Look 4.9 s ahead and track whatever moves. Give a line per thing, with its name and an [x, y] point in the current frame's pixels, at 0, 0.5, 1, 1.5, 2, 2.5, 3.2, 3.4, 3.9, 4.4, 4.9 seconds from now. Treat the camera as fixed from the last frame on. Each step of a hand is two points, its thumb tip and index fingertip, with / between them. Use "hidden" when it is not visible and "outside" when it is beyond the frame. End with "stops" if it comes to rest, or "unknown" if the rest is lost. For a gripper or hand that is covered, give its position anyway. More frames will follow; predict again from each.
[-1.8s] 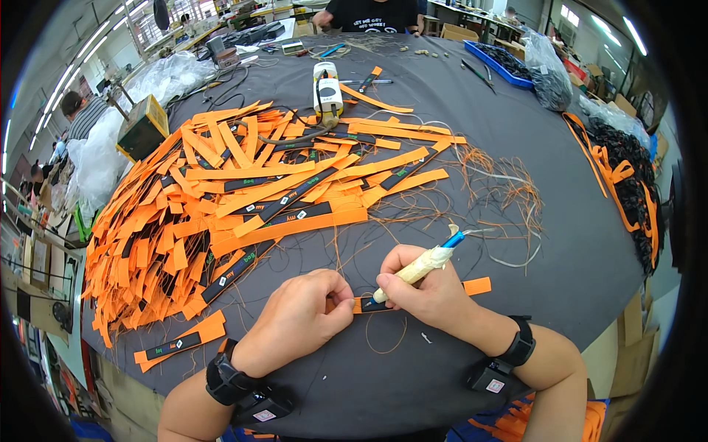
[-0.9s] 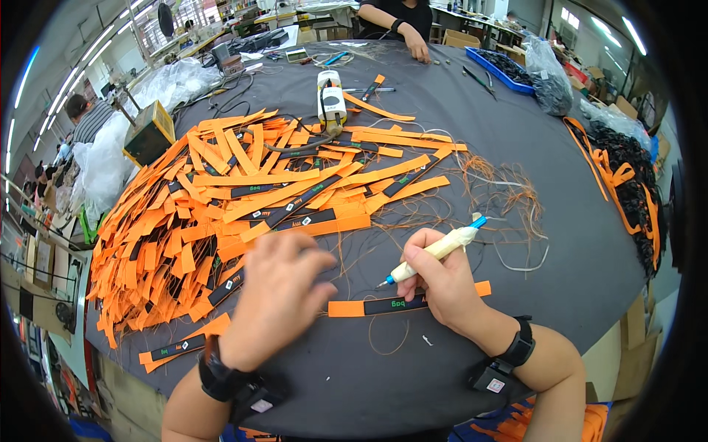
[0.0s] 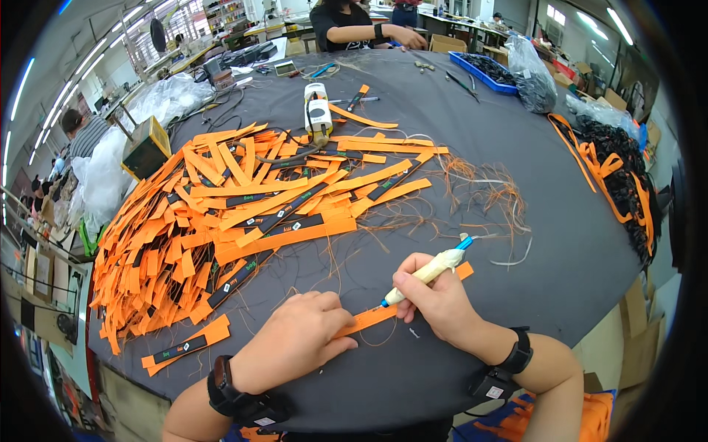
blue heat pen wrapped in cream tape: [427, 273] [419, 286] [417, 292] [416, 291] [416, 289] [416, 290] [424, 278] [484, 233] [525, 205] [499, 214] [503, 220]
orange strap with black label: [398, 307] [401, 306] [401, 307] [401, 306] [401, 308] [400, 308] [400, 310] [408, 303] [379, 337] [191, 365] [191, 365]
left hand: [352, 340]/[345, 328] [353, 323]/[347, 318] unknown
right hand: [396, 275]/[397, 283] [382, 295]/[388, 300] [378, 305]/[385, 308] unknown

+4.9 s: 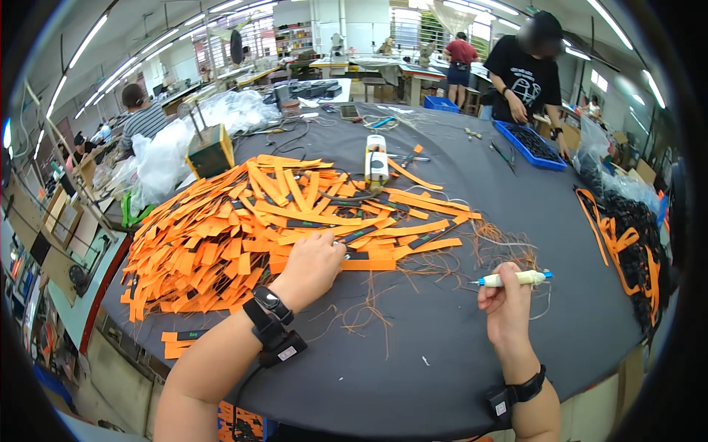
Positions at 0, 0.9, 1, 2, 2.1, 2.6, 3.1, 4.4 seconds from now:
blue heat pen wrapped in cream tape: [514, 278] [457, 323] [460, 321] [445, 316] [447, 314] [441, 320] stops
orange strap with black label: [334, 264] [392, 317] [394, 318] [419, 352] [420, 353] [421, 353] [418, 351] [422, 356]
left hand: [338, 266]/[337, 255] [378, 304]/[377, 300] [373, 302]/[373, 300] [374, 346]/[381, 326] [376, 348]/[382, 329] [368, 345]/[366, 341] [352, 367]/[344, 356] [360, 363]/[352, 358]
right hand: [505, 265]/[500, 274] [432, 316]/[436, 301] [436, 315]/[438, 301] [424, 306]/[424, 320] [427, 306]/[426, 319] [416, 314]/[416, 325] [408, 320]/[408, 329] [415, 315]/[412, 324]

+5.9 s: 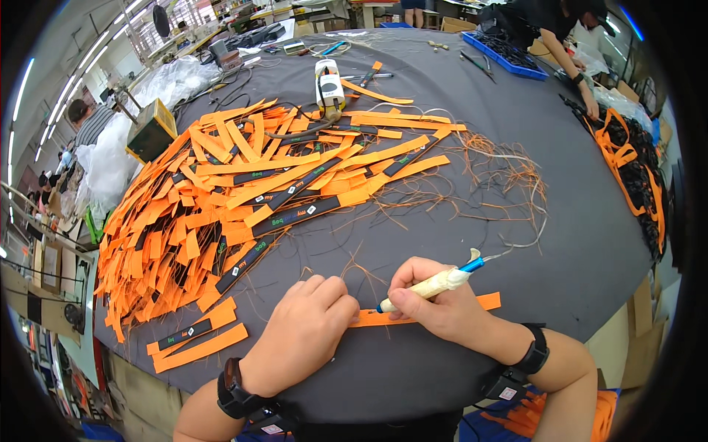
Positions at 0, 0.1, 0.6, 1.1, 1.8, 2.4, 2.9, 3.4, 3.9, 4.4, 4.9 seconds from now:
blue heat pen wrapped in cream tape: [431, 286] [432, 285] [430, 285] [429, 287] [431, 289] [431, 288] [440, 271] [462, 305] [431, 281] stops
left hand: [349, 318]/[346, 315] [347, 320]/[346, 315] [350, 316]/[347, 311] [347, 317]/[344, 312] [351, 315]/[348, 311] [349, 312]/[346, 310] [327, 293]/[322, 271] [358, 319]/[358, 314] [353, 313]/[349, 308] [355, 311]/[349, 306] [349, 305]/[345, 300]
right hand: [388, 297]/[396, 297] [388, 294]/[396, 297] [387, 296]/[392, 299] [386, 296]/[392, 299] [388, 301]/[394, 302] [390, 300]/[395, 303] [408, 271]/[407, 278] [408, 304]/[415, 298] [389, 287]/[396, 291] stops

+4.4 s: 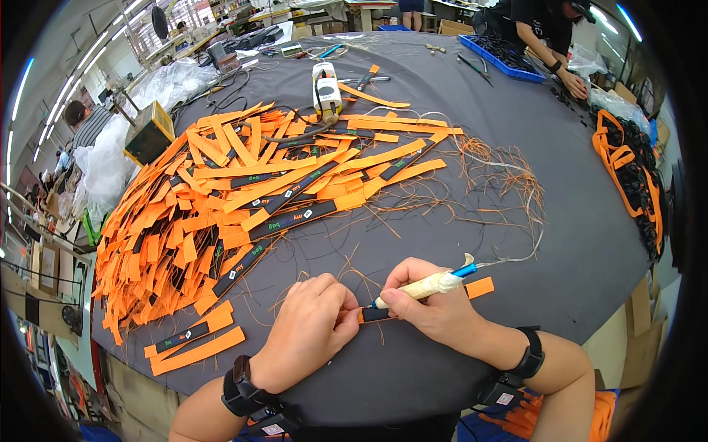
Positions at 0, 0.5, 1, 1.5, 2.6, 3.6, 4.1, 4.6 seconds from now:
blue heat pen wrapped in cream tape: [424, 287] [426, 287] [428, 289] [427, 290] [540, 203] [530, 193] [529, 186] [532, 173]
orange strap with black label: [199, 352] [199, 352] [199, 352] [199, 352] [199, 352] [204, 342] [141, 379] [223, 423]
orange strap with black label: [419, 305] [420, 304] [420, 304] [419, 304] [420, 299] [197, 343] [141, 374] [223, 423]
small stack of orange labelled straps: [188, 334] [188, 334] [188, 334] [188, 334] [188, 334] [191, 345] [136, 373] [220, 424]
left hand: [352, 314]/[346, 309] [346, 308]/[342, 303] [346, 326]/[346, 319] [349, 321]/[348, 318] [417, 296]/[410, 282] [202, 360]/[191, 347] [156, 397]/[128, 382] [225, 427]/[221, 430]
right hand: [382, 296]/[391, 295] [384, 294]/[391, 295] [383, 300]/[391, 303] [382, 301]/[390, 304] [537, 178]/[524, 192] [526, 174]/[516, 181] [525, 171]/[515, 175] [526, 162]/[518, 168]

